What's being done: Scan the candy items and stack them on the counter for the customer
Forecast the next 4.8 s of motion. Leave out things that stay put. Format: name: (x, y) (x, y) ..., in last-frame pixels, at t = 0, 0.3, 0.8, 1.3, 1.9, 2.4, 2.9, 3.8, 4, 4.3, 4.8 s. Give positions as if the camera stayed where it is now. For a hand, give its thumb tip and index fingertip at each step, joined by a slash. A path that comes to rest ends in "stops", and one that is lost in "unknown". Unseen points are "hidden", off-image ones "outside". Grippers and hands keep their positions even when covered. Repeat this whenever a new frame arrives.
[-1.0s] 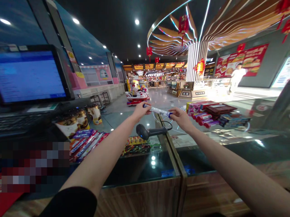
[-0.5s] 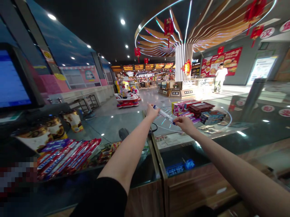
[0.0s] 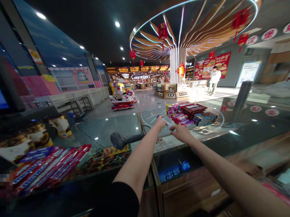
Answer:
white and purple candy roll: (167, 122) (168, 123) (171, 123) (173, 124) (176, 126) (176, 126) (170, 128) stops
left hand: (168, 123)/(165, 116) (168, 126)/(167, 118) (168, 130)/(171, 126) (171, 129)/(174, 126) (174, 131)/(177, 126) (174, 132)/(175, 125) (164, 128)/(166, 122) (111, 130)/(118, 127) (99, 136)/(107, 133) (95, 145)/(98, 142) (92, 152)/(94, 150)
right hand: (171, 132)/(170, 129) (171, 133)/(170, 129) (172, 132)/(171, 129) (175, 132)/(174, 129) (176, 133)/(176, 132) (177, 132)/(177, 130) (171, 131)/(172, 128) (138, 129)/(137, 128) (133, 129)/(131, 128) (129, 130)/(128, 130) (127, 131)/(127, 131)

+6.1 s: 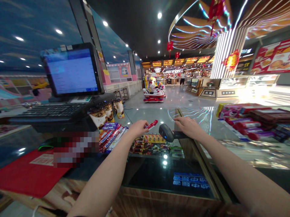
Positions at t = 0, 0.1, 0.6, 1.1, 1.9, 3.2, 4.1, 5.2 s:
red Mentos candy roll: (147, 128) (150, 124) (163, 121) (164, 118) (165, 116) (152, 116) (150, 117) (150, 117)
black handheld barcode scanner: (171, 134) (171, 134) (171, 134) (171, 134) (171, 134) (171, 133) (174, 125) (170, 132)
left hand: (148, 131)/(148, 127) (150, 128)/(151, 124) (161, 122)/(163, 119) (159, 121)/(156, 111) (156, 117)/(155, 114) (149, 118)/(148, 116) (146, 119)/(145, 117) (145, 119)/(145, 117)
right hand: (176, 121)/(174, 121) (176, 121)/(174, 119) (170, 121)/(169, 117) (173, 119)/(170, 115) (177, 117)/(175, 113) (178, 142)/(171, 129) (179, 132)/(175, 124) (177, 140)/(172, 130)

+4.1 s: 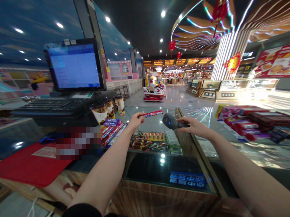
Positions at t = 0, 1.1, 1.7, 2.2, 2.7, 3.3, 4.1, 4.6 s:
red Mentos candy roll: (151, 115) (151, 114) (154, 113) (162, 113) (173, 110) (208, 112) (223, 125) (223, 124)
black handheld barcode scanner: (174, 123) (170, 130) stops
left hand: (147, 116)/(146, 115) (146, 117)/(146, 115) (148, 115)/(148, 113) (156, 116)/(156, 113) (165, 110)/(159, 105) (193, 107)/(189, 104) (220, 118)/(215, 113) (216, 121)/(215, 116)
right hand: (178, 130)/(175, 123) (177, 138)/(172, 128) (176, 123)/(172, 122) (176, 118)/(173, 111) (185, 117)/(183, 113) (221, 122)/(220, 117) (232, 136)/(230, 131) (226, 133)/(225, 129)

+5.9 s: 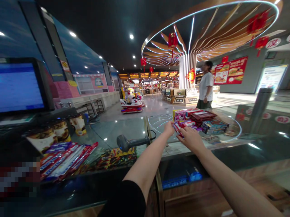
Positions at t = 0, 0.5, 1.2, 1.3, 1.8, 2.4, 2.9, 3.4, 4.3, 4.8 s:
red Mentos candy roll: (82, 159) (82, 159) (82, 159) (82, 159) (82, 159) (83, 165) (88, 157) (91, 152) (102, 140) (109, 138)
right hand: (178, 136)/(179, 132) (180, 135)/(180, 133) (163, 134)/(162, 132) (159, 133)/(158, 132) (146, 133)/(145, 132) (143, 134)/(142, 135) (142, 134)/(142, 135) (140, 134)/(139, 135) (123, 135)/(127, 133) (125, 134)/(129, 133)

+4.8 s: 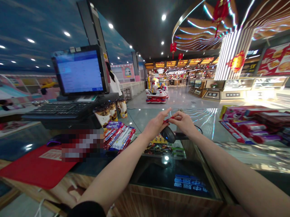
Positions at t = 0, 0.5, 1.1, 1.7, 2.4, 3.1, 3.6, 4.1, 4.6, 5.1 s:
red Mentos candy roll: (163, 122) (167, 119) (168, 115) (171, 116) (161, 116) (157, 115) stops
black handheld barcode scanner: (173, 135) (173, 135) (173, 135) (173, 135) (173, 135) (174, 129) (176, 125) (175, 126) (173, 133) (173, 133)
left hand: (169, 124)/(172, 110) (166, 123)/(165, 108) (161, 119)/(158, 113) (159, 118)/(159, 115) (152, 118)/(151, 116) (147, 118)/(146, 115) stops
right hand: (169, 120)/(172, 120) (173, 116)/(177, 118) (183, 114)/(187, 114) (182, 118)/(184, 115) (183, 137)/(177, 126) (182, 136)/(176, 126) (183, 133)/(177, 124) (183, 134)/(177, 125) (183, 140)/(175, 127) (179, 133)/(175, 126)

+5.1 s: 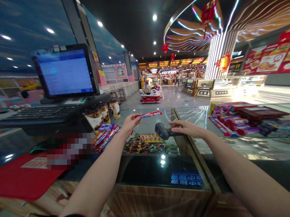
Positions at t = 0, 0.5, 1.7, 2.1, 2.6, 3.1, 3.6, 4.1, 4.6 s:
red Mentos candy roll: (150, 115) (159, 114) (198, 111) (217, 114) (221, 118) (220, 120) (222, 121) (227, 121) (226, 124)
left hand: (141, 117)/(140, 115) (149, 116)/(147, 113) (187, 107)/(185, 104) (208, 109)/(203, 103) (217, 115)/(216, 109) (216, 117)/(215, 111) (215, 121)/(215, 114) (211, 121)/(212, 114) (200, 120)/(205, 115)
right hand: (172, 131)/(168, 125) (174, 120)/(170, 112) (213, 121)/(208, 115) (235, 126)/(233, 121) (230, 129)/(233, 129) (228, 129)/(231, 129) (230, 130)/(233, 128) (236, 128)/(235, 127) (238, 129)/(234, 128)

